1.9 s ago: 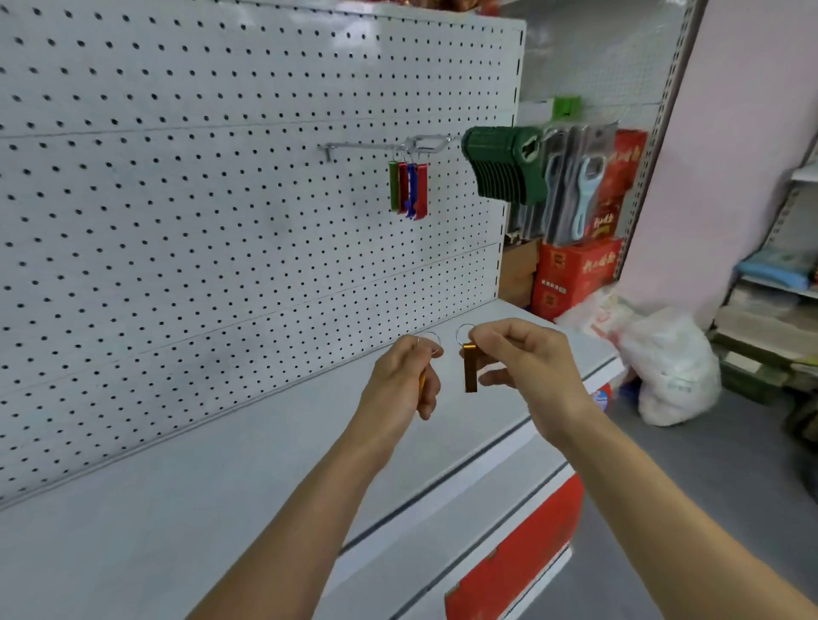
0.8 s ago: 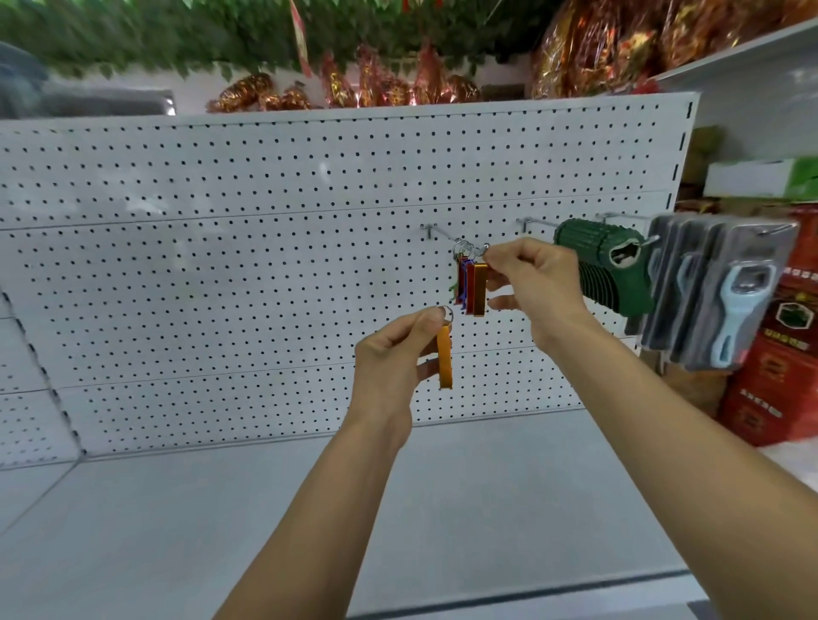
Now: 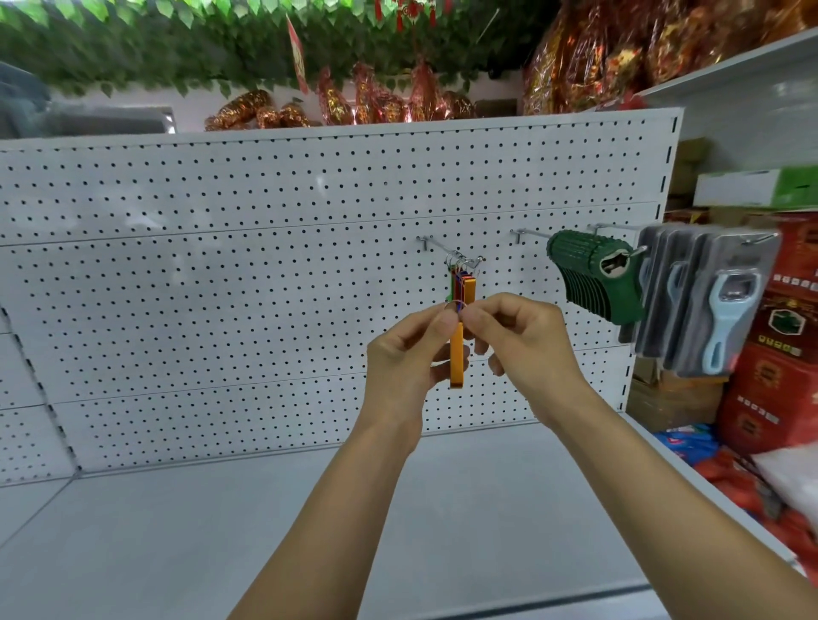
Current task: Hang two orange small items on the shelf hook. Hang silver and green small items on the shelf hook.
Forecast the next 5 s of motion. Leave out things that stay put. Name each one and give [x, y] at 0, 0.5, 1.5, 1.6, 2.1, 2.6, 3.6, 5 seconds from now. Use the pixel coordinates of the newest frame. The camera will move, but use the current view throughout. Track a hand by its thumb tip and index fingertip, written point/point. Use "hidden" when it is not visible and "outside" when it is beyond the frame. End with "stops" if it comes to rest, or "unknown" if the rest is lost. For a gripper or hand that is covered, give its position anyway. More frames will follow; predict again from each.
orange keychain bottle opener: [456, 354] [477, 296] [467, 306] stops
left hand: [453, 316]/[463, 309] [472, 372]/[477, 358] [432, 589]/[406, 525] outside/[379, 579] outside outside outside outside
right hand: [466, 312]/[461, 322] [496, 260]/[488, 269] [463, 567]/[455, 530] outside/[430, 585] outside outside outside outside

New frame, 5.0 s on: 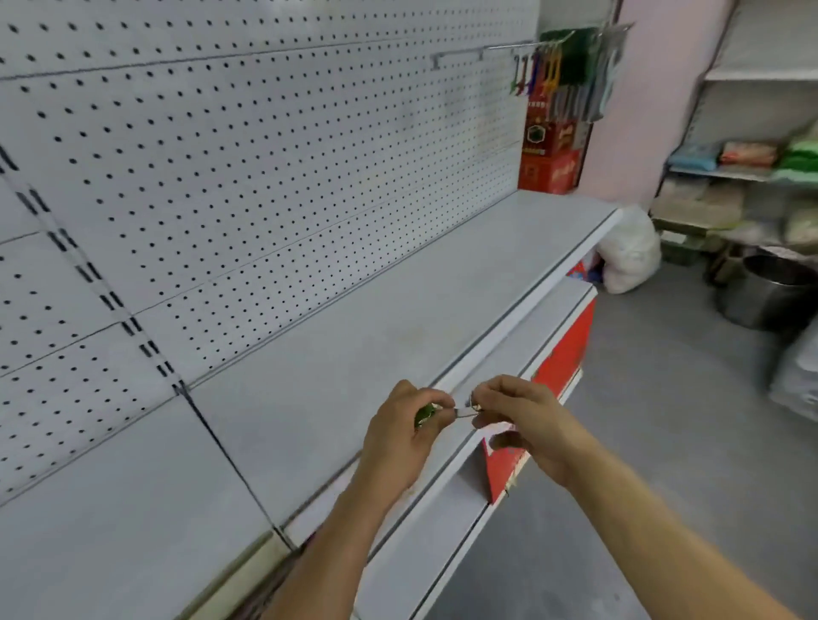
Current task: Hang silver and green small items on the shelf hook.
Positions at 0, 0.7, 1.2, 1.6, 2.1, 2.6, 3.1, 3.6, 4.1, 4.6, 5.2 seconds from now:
silver keychain bottle opener: [465, 412] [648, 289] [619, 192] [599, 115] [549, 67] [537, 80] stops
green keychain bottle opener: [426, 414] [617, 306] [600, 207] [575, 190] [547, 171] [563, 156] [574, 119] [591, 57] [572, 63] [562, 71] [549, 73]
left hand: [451, 410]/[455, 406] [647, 297]/[653, 298] [623, 197]/[623, 197] [573, 181]/[567, 183] [552, 168]/[553, 162] [558, 141]/[561, 123] [573, 128]/[574, 94] [573, 94]/[568, 82] [571, 76]/[550, 28] [555, 58]/[542, 36] [528, 67]/[528, 37]
right hand: [475, 395]/[471, 404] [677, 271]/[665, 278] [639, 167]/[636, 170] [612, 81]/[615, 82] [571, 32]/[574, 34] [570, 66]/[568, 66] [576, 107]/[577, 115] [590, 27]/[591, 35] [570, 33]/[570, 42] [559, 42]/[560, 52] [547, 47]/[551, 51]

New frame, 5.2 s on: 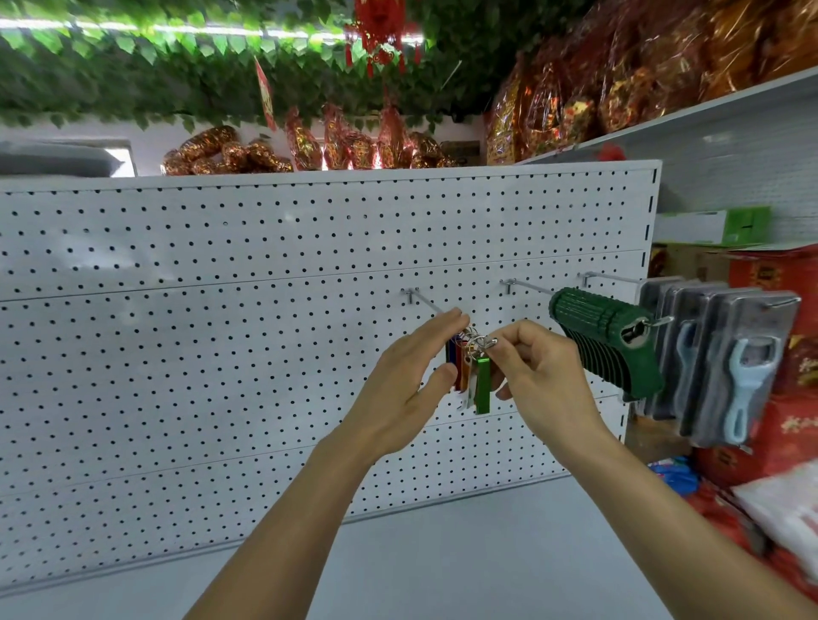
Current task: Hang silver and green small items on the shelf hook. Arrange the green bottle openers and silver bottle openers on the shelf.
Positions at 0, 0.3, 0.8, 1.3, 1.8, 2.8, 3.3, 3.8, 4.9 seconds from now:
stack of large green bottle openers: [611, 339] [611, 339] [611, 339] [611, 339] [617, 337] [593, 329] [598, 330] [608, 330] [608, 330]
stack of packaged silver bottle openers: [721, 363] [721, 363] [721, 363] [721, 363] [721, 363] [721, 363] [721, 363] [721, 363] [694, 346]
left hand: [448, 363]/[464, 314] [444, 362]/[457, 309] [441, 374]/[456, 305] [509, 330]/[515, 277] [647, 315]/[613, 275] [593, 309]/[577, 281] [588, 309]/[576, 281] [666, 295]/[643, 262] [710, 345]/[690, 273]
right hand: [490, 339]/[482, 352] [490, 334]/[480, 350] [493, 337]/[483, 353] [567, 366]/[572, 345] [634, 366]/[652, 316] [601, 356]/[603, 329] [603, 356]/[601, 329] [665, 362]/[685, 314] [727, 318]/[741, 274]

